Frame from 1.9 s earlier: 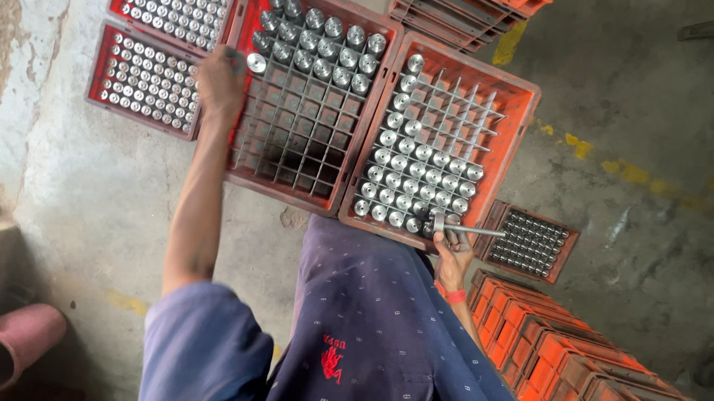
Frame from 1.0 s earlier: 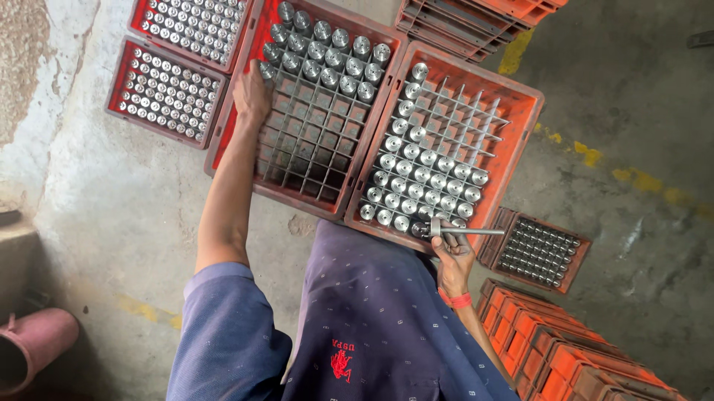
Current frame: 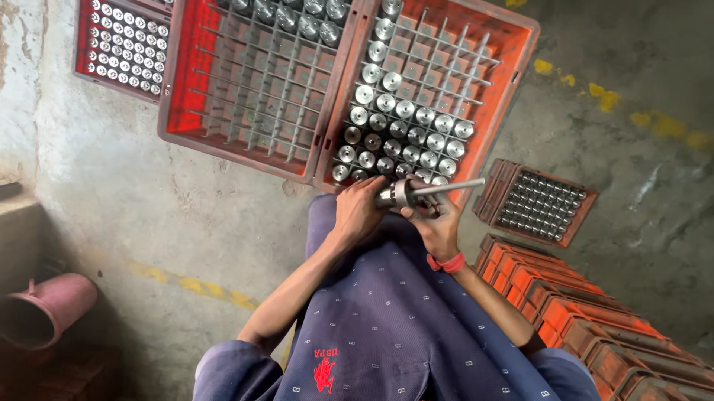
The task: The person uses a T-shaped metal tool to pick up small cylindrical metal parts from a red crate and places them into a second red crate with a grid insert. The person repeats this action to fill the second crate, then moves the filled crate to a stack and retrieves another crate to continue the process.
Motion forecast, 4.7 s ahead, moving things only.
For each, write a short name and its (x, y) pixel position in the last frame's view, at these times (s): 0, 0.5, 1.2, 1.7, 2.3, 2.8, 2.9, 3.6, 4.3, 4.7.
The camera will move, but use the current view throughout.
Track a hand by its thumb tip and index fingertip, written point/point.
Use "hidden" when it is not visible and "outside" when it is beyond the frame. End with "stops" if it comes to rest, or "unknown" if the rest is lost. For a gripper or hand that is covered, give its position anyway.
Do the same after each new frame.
T-shaped metal gauge tool: (427, 190) (496, 174) (463, 195) (441, 193) (419, 186) (492, 175) (498, 178) (465, 200) (429, 176) (427, 193)
small steel cylinder: (385, 198) (394, 111) (413, 88) stops
small steel cylinder: (329, 32) (329, 32) (329, 32) (276, 46) (375, 196) (401, 136) (418, 107) (432, 95) stops
small steel cylinder: (309, 27) (309, 27) (309, 27) (309, 27) (309, 27) (309, 27) (309, 27) (308, 31) (355, 149) (390, 199)
left hand: (388, 201)/(387, 181) (386, 131)/(388, 100) (324, 48)/(312, 18) (296, 72)/(288, 35) (379, 206)/(378, 188) (403, 148)/(408, 114) (412, 120)/(422, 87) (315, 38)/(296, 8) (368, 156)/(366, 146) (392, 210)/(395, 188)
right hand: (404, 208)/(412, 181) (467, 179)/(478, 169) (438, 200)/(450, 185) (419, 199)/(430, 185) (393, 207)/(401, 178) (465, 183)/(477, 167) (471, 183)/(482, 173) (442, 203)/(448, 199) (403, 190)/(415, 168) (403, 211)/(411, 185)

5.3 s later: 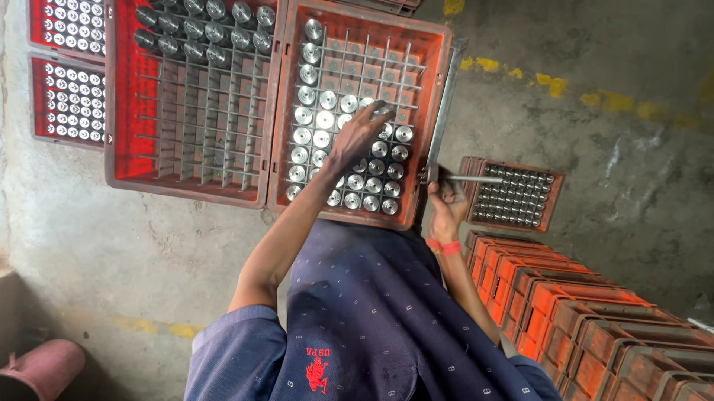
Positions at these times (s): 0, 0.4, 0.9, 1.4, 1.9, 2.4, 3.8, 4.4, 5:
T-shaped metal gauge tool: (453, 177) (438, 196) (416, 194) (382, 174) (392, 188) (478, 172) (381, 178) (383, 200) (450, 177)
small steel cylinder: (218, 56) (218, 56) (217, 60) (315, 179) (360, 203) (401, 115) (407, 113) stops
small steel cylinder: (194, 51) (194, 51) (194, 51) (194, 51) (194, 51) (194, 51) (269, 153) (354, 218) (327, 78)
left hand: (383, 125)/(393, 105) (262, 79)/(245, 48) (237, 58)/(209, 43) (326, 185)/(323, 176) (365, 217)/(362, 192) (399, 126)/(410, 103) (292, 155)/(294, 158) (362, 230)/(357, 213) (336, 86)/(332, 52)
right hand: (430, 188)/(440, 171) (416, 205)/(425, 188) (394, 205)/(403, 188) (360, 194)/(368, 179) (374, 211)/(378, 186) (453, 181)/(465, 165) (362, 197)/(369, 177) (368, 225)/(367, 198) (426, 188)/(435, 166)

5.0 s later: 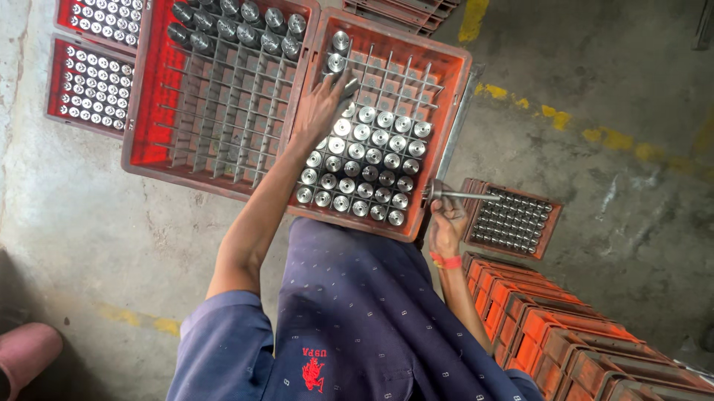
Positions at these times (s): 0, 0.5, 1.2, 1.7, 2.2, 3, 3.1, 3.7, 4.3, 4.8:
T-shaped metal gauge tool: (456, 195) (440, 212) (413, 205) (373, 192) (400, 212) (444, 206) (441, 207) (419, 197) (371, 181) (396, 193)
small steel cylinder: (202, 42) (202, 42) (175, 88) (331, 211) (363, 222) (355, 68) stops
small steel cylinder: (178, 33) (178, 33) (178, 33) (178, 33) (178, 33) (178, 33) (178, 33) (172, 38) (331, 200) (357, 208)
left hand: (355, 96)/(356, 64) (244, 64)/(214, 27) (204, 101)/(178, 83) (337, 221)/(331, 208) (363, 233)/(362, 214) (327, 67)/(329, 47) (273, 69)/(267, 30) (192, 44)/(168, 25) (336, 212)/(332, 196) (356, 220)/(356, 197)
right hand: (432, 203)/(442, 183) (418, 218)/(427, 200) (393, 212)/(400, 194) (354, 212)/(359, 187) (381, 234)/(386, 209) (418, 213)/(431, 193) (418, 213)/(430, 193) (397, 204)/(409, 188) (353, 202)/(359, 179) (380, 215)/(383, 191)

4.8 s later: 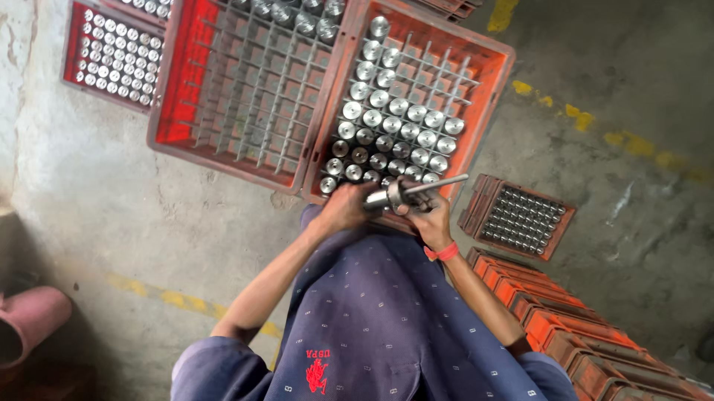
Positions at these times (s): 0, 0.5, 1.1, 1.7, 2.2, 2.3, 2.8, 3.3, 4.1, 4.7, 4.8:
T-shaped metal gauge tool: (418, 188) (470, 184) (455, 187) (435, 183) (413, 187) (413, 195) (451, 170) (467, 175) (442, 186) (408, 196) (408, 197)
small steel cylinder: (377, 200) (393, 40) (397, 36) stops
small steel cylinder: (283, 14) (283, 14) (283, 14) (275, 84) (375, 198) (377, 203) (391, 172) (405, 86) stops
small steel cylinder: (306, 23) (306, 23) (306, 23) (306, 23) (306, 23) (306, 23) (306, 23) (306, 23) (268, 62) (373, 206) (375, 209)
left hand: (375, 212)/(376, 189) (397, 48)/(402, 21) (290, 31)/outside (310, 98)/(301, 86) (380, 208)/(380, 185) (379, 215)/(380, 193) (397, 185)/(390, 156) (373, 89)/(381, 71) (268, 83)/(262, 54) (379, 219)/(379, 198) (379, 223)/(381, 199)
right hand: (401, 209)/(405, 185) (444, 186)/(458, 166) (432, 193)/(444, 177) (413, 195)/(422, 178) (391, 205)/(399, 180) (391, 213)/(399, 188) (427, 182)/(437, 166) (445, 180)/(456, 165) (421, 195)/(430, 179) (386, 216)/(392, 190) (388, 219)/(393, 193)

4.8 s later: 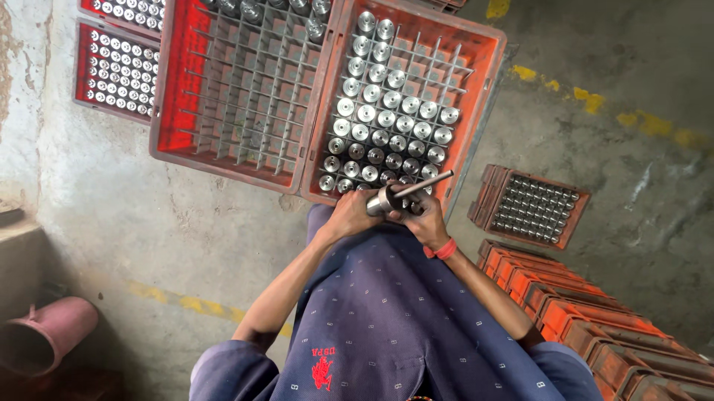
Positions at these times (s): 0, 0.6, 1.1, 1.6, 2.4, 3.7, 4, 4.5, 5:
T-shaped metal gauge tool: (408, 190) (460, 168) (453, 170) (448, 178) (411, 190) (454, 167) (456, 179) (424, 164) (418, 181)
small steel cylinder: (376, 205) (400, 64) stops
small steel cylinder: (316, 30) (316, 30) (315, 32) (274, 62) (379, 205) (407, 39) stops
small steel cylinder: (321, 7) (321, 7) (321, 7) (321, 7) (321, 7) (321, 7) (310, 14) (371, 175) (384, 195)
left hand: (382, 219)/(383, 194) (397, 80)/(402, 49) (315, 52)/(300, 25) (298, 75)/(273, 58) (386, 218)/(384, 201) (325, 23)/outside (324, 23)/outside (379, 182)/(371, 160) (392, 212)/(385, 194)
right hand: (389, 214)/(393, 188) (439, 178)/(447, 163) (430, 178)/(439, 163) (426, 188)/(435, 171) (392, 214)/(395, 189) (431, 176)/(440, 161) (434, 188)/(443, 172) (401, 182)/(409, 162) (402, 204)/(405, 177)

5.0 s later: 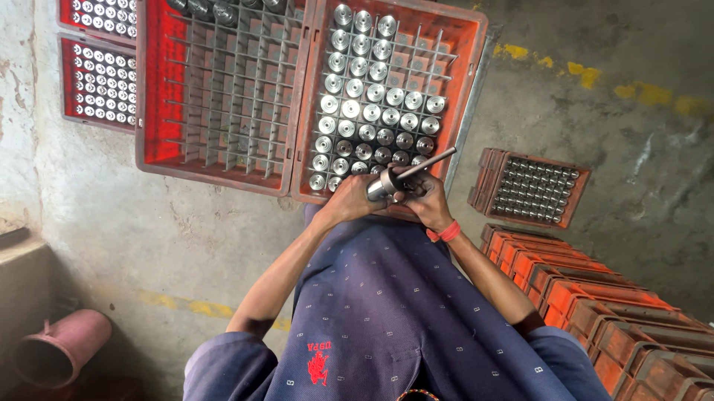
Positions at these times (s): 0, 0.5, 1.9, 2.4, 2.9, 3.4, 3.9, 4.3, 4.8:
T-shaped metal gauge tool: (409, 173) (483, 140) (416, 161) (419, 171) (420, 161) (463, 138) (457, 150) (449, 164) (404, 163)
small steel cylinder: (377, 189) (392, 84) (399, 78) stops
small steel cylinder: (273, 3) (273, 3) (348, 162) (370, 188) (380, 176) (402, 52) stops
small steel cylinder: (224, 13) (224, 13) (224, 13) (224, 13) (224, 13) (224, 13) (224, 13) (200, 43) (362, 188)
left hand: (386, 206)/(379, 188) (388, 105)/(399, 78) (360, 166)/(359, 155) (373, 196)/(368, 182) (384, 187)/(374, 171) (389, 77)/(403, 55) (233, 32)/(204, 2) (223, 49)/(198, 34) (369, 196)/(365, 183)
right hand: (396, 197)/(397, 170) (457, 153)/(466, 133) (394, 178)/(400, 155) (398, 189)/(403, 165) (403, 180)/(406, 158) (438, 148)/(449, 131) (433, 161)/(443, 144) (427, 178)/(436, 159) (386, 187)/(389, 162)

